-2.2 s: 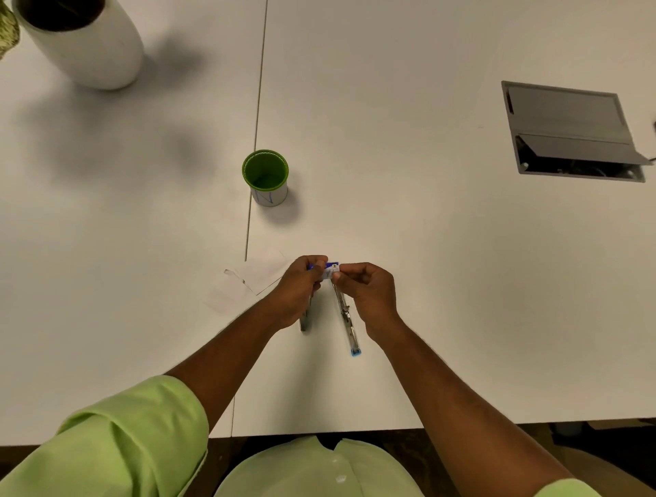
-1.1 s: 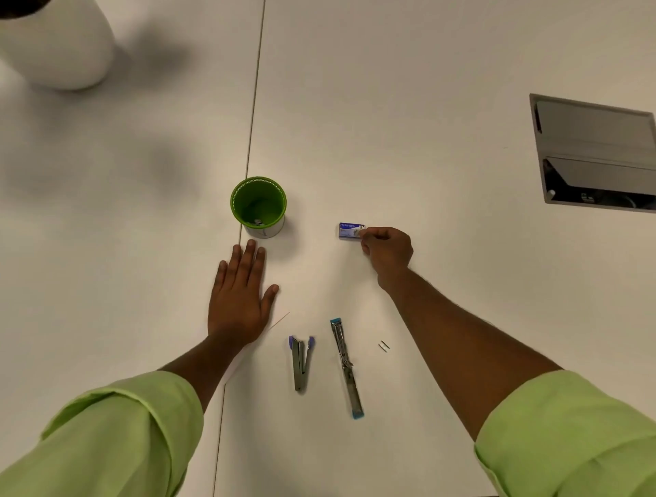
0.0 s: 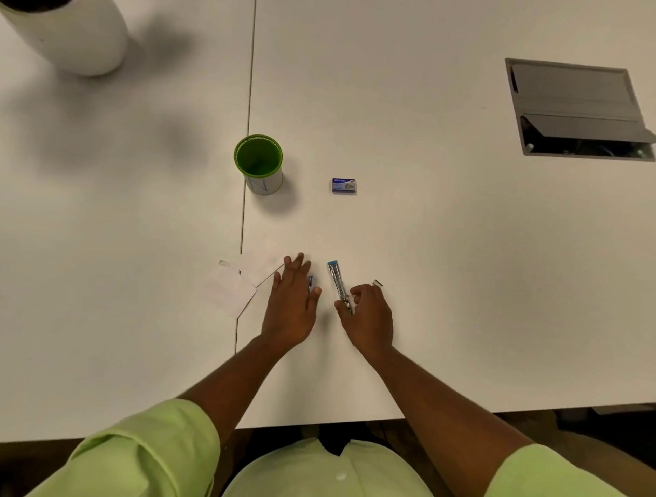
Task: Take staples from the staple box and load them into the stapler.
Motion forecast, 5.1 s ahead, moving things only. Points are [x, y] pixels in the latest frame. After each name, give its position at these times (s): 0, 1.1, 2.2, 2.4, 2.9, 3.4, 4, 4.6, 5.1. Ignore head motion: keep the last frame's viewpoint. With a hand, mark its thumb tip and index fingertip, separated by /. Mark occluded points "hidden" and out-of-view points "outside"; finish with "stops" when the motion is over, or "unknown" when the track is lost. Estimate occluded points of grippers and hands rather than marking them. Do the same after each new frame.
metal stapler with light blue tips: [342, 292] [326, 309] [332, 308] [329, 298] [321, 284] [322, 284] [323, 283] [324, 279] [330, 286]
strip of staples: [377, 284] [377, 285] [334, 283] hidden hidden hidden hidden hidden hidden
left hand: [314, 285]/[306, 259] [321, 287]/[334, 288] [325, 294]/[338, 293] [321, 291]/[336, 291] [319, 289]/[332, 284] [320, 289]/[335, 281] [322, 287]/[336, 278] [324, 285]/[337, 277] [327, 294]/[341, 284]
right hand: [337, 303]/[351, 294] [371, 301]/[365, 293] [334, 290]/[337, 285] [330, 290]/[330, 283] [323, 285]/[322, 282] [327, 287]/[326, 282] [329, 287]/[326, 279] [331, 287]/[327, 275] [329, 294]/[331, 274]

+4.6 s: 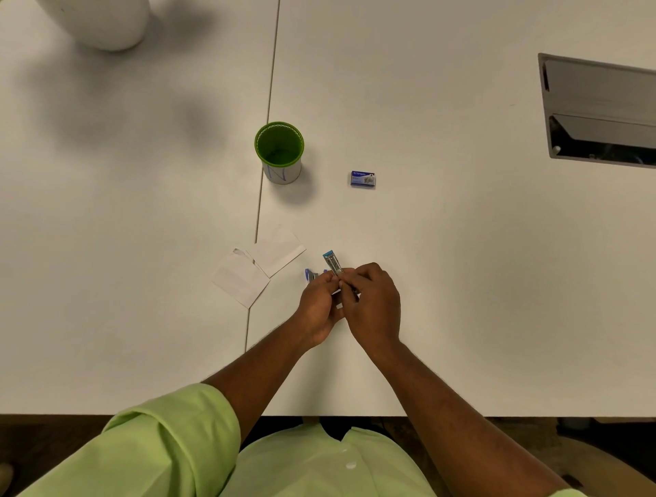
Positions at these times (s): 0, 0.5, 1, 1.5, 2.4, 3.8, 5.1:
metal stapler with light blue tips: [338, 275] [344, 282] [338, 287] [345, 291] [340, 279] [340, 292] [339, 297]
left hand: [339, 280]/[353, 273] [341, 289]/[356, 280] [339, 300]/[356, 292] [338, 292]/[354, 284] [342, 277]/[351, 277] [338, 283]/[344, 274] [332, 284]/[342, 279]
right hand: [346, 283]/[342, 271] [344, 290]/[347, 271] [344, 292]/[346, 289] [341, 291]/[350, 283] [345, 274]/[351, 278] [351, 290]/[353, 287] [357, 306]/[354, 290]

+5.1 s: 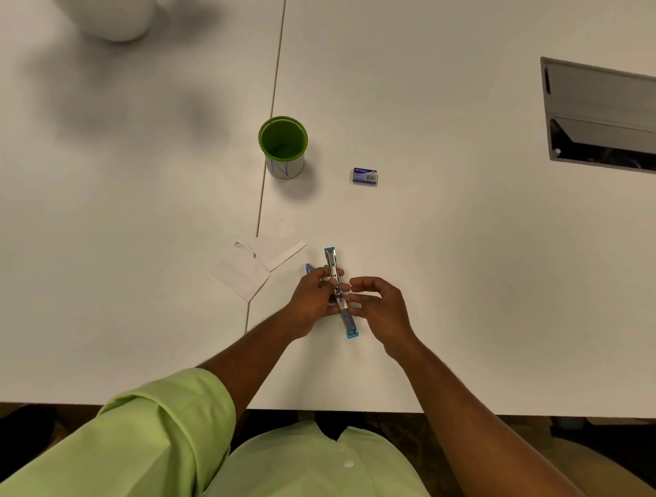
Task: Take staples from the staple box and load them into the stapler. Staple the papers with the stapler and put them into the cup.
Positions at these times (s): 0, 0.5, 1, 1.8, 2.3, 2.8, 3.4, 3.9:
metal stapler with light blue tips: [339, 292] [339, 286] [343, 276] [350, 276] [351, 273] [354, 270] [379, 276] hidden
left hand: [332, 279]/[342, 274] [338, 292]/[350, 285] [336, 288]/[350, 287] [353, 281]/[349, 262] [354, 282]/[350, 260] [349, 281]/[342, 258] [270, 261]/[265, 248] [276, 258]/[256, 235]
right hand: [357, 301]/[354, 286] [347, 301]/[354, 264] [333, 298]/[346, 263] [349, 287]/[352, 267] [346, 286]/[354, 265] [344, 282]/[357, 261] [367, 284]/[384, 269] [337, 265]/[341, 250]

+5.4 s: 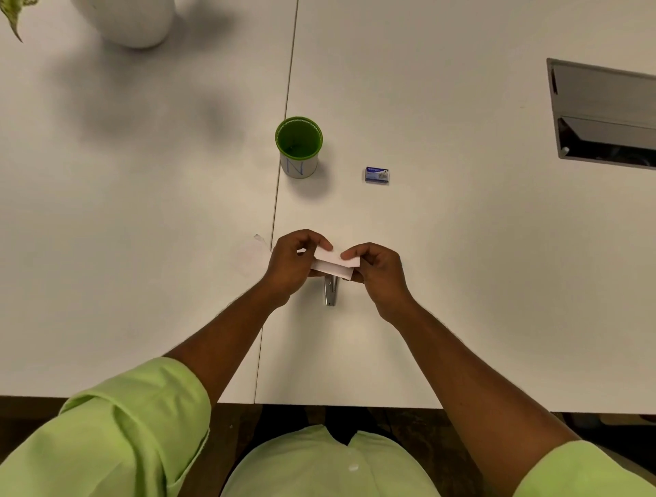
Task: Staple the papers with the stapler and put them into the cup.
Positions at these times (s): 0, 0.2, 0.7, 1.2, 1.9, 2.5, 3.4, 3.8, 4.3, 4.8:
metal stapler with light blue tips: hidden hidden hidden hidden hidden hidden [393, 267] [391, 271] [360, 270] [360, 280]
small white paper slips: [335, 261] [339, 260] [344, 260] [346, 260] [344, 256] [346, 262] [341, 266] [339, 268] [341, 268] [349, 272]
left hand: [314, 245]/[330, 249] [312, 248]/[329, 241] [331, 257]/[331, 253] [333, 257]/[332, 252] [338, 242]/[336, 242] [337, 247]/[333, 245] [331, 256]/[326, 260] [329, 260]/[325, 262] [332, 257]/[327, 256] [341, 264]/[338, 263]
right hand: [350, 263]/[344, 259] [359, 268]/[347, 263] [368, 261]/[351, 256] [353, 262]/[357, 249] [350, 245]/[352, 246] [358, 257]/[359, 256] [381, 266]/[401, 257] [386, 278]/[397, 266] [360, 278]/[355, 266] [343, 281]/[346, 268]

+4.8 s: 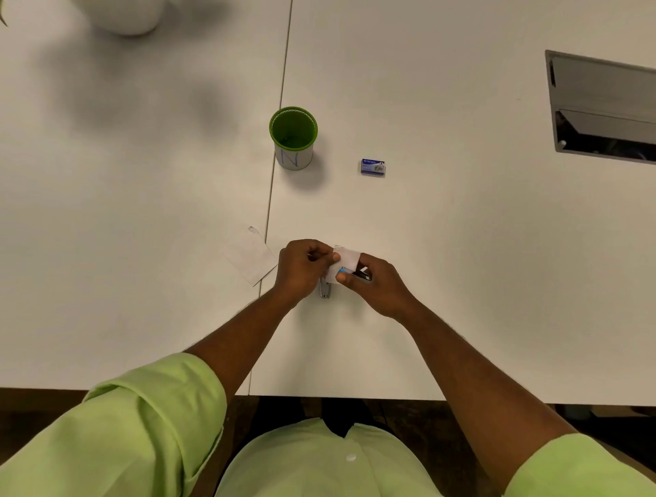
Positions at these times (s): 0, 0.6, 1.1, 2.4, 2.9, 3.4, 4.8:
metal stapler with light blue tips: [355, 273] [357, 270] [359, 267] [383, 268] [392, 270] [392, 277] [392, 277]
small white paper slips: [343, 263] [346, 264] [348, 262] [330, 258] [333, 259] [345, 258] [372, 218]
left hand: [335, 256]/[332, 255] [338, 258]/[334, 259] [342, 254]/[337, 254] [326, 261]/[318, 252] [330, 259]/[321, 245] [339, 255]/[347, 252] [351, 208]/[357, 196]
right hand: [337, 273]/[340, 260] [340, 271]/[345, 262] [341, 263]/[348, 257] [371, 275]/[385, 259] [376, 273]/[399, 268] [354, 264]/[363, 232] [384, 218]/[376, 216]

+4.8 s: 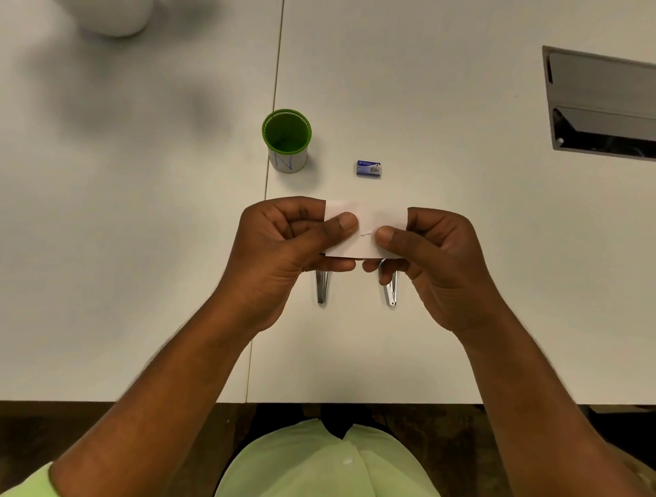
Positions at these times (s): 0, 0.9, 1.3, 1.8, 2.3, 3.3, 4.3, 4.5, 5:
small white paper slips: [366, 231] [371, 228] [360, 215] [368, 225] [369, 220] [309, 157] [285, 135] stops
left hand: [344, 221]/[349, 210] [349, 223]/[346, 212] [316, 180]/[344, 208] [351, 219]/[349, 196] [344, 211]/[348, 198] [295, 215]/[277, 186] stops
right hand: [379, 230]/[369, 228] [386, 227]/[375, 223] [381, 219]/[375, 206] [399, 212]/[399, 185] [388, 216]/[391, 192] [330, 157]/[332, 149] [299, 119]/[295, 120] [309, 117]/[304, 119] [331, 165]/[328, 161]

